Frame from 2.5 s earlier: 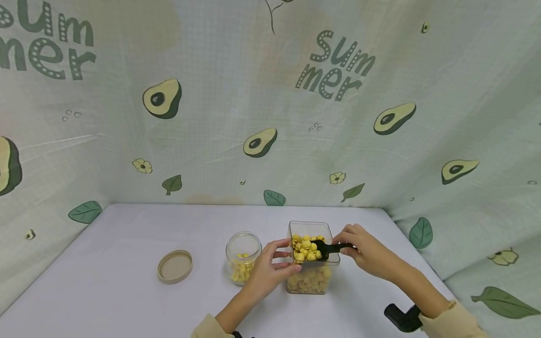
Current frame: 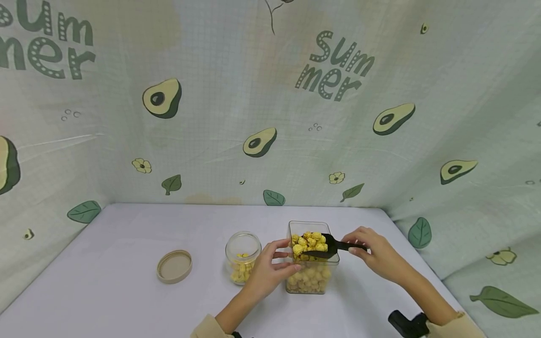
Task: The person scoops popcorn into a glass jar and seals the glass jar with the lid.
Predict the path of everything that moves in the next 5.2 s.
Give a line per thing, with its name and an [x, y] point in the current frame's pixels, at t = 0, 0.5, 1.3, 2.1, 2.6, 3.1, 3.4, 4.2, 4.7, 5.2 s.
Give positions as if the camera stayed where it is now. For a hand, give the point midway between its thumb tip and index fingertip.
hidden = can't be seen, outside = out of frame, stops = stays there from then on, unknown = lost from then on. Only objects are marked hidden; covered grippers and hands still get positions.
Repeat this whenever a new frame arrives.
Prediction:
black plastic scoop: [330, 245] [334, 240] hidden [332, 236] [329, 235] [321, 233] [307, 231] [279, 231] [271, 231] [265, 232]
left hand: [297, 256] [297, 256] [287, 252] [232, 246] [230, 252] stops

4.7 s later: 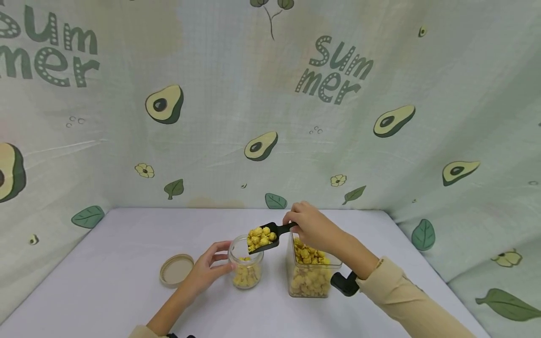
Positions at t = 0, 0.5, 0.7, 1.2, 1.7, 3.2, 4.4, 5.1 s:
black plastic scoop: [273, 234] [267, 235] [265, 236] [267, 233] [281, 225] [322, 225] [328, 224] [325, 228]
left hand: [235, 257] [234, 257] [234, 258] [235, 257] [234, 258] [242, 246] [297, 260] [299, 259]
right hand: [289, 230] [286, 229] [286, 228] [289, 228] [306, 224] [350, 227] [355, 221] [347, 225]

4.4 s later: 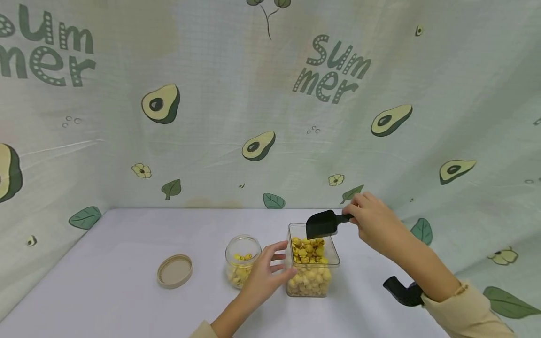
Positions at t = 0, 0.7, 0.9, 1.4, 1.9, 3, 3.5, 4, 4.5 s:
black plastic scoop: [325, 223] [323, 227] [320, 231] hidden hidden [317, 232] [321, 246] [317, 245] [318, 250]
right hand: [353, 220] [345, 224] [337, 225] [330, 226] [327, 226] [328, 221] [323, 231] [331, 235] [341, 245]

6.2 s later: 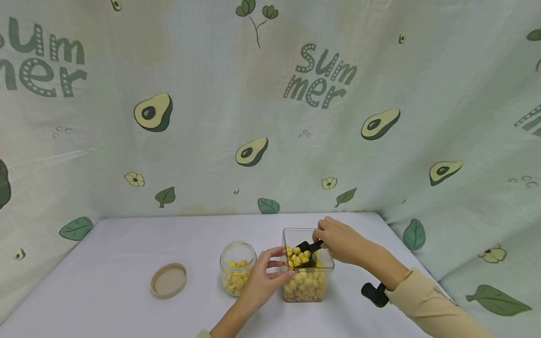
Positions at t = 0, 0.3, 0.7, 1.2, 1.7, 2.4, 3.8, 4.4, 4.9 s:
black plastic scoop: [306, 251] [305, 253] [305, 252] [306, 248] [311, 248] [315, 250] [323, 244] [326, 240] [329, 239]
right hand: [323, 247] [318, 251] [319, 250] [324, 246] [329, 248] [334, 251] [341, 245] [345, 242] [348, 241]

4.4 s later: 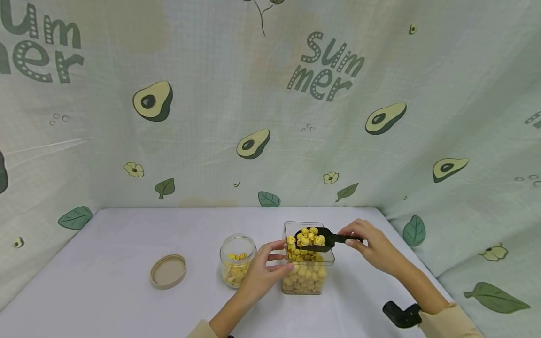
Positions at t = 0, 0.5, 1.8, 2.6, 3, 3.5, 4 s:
black plastic scoop: [326, 238] [329, 238] hidden [326, 236] [324, 235] [318, 234] [300, 231]
left hand: [291, 256] [291, 257] [250, 248] [225, 254] stops

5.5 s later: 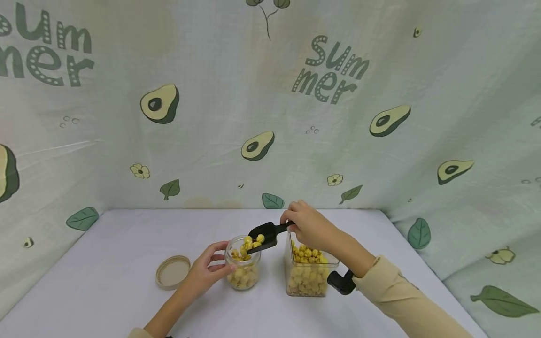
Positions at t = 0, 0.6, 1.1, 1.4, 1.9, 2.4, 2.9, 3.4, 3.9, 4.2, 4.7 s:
black plastic scoop: [267, 234] [264, 235] [264, 234] [271, 232] [285, 225] [307, 221] [318, 224] [324, 225] [325, 225] stops
left hand: [232, 259] [232, 258] [232, 258] [233, 258] [232, 258] [232, 259] [232, 257] [254, 248] [288, 254] [295, 254] [298, 252]
right hand: [287, 229] [285, 229] [287, 228] [295, 228] [311, 225] [332, 224] [345, 228] [350, 229] [351, 228] stops

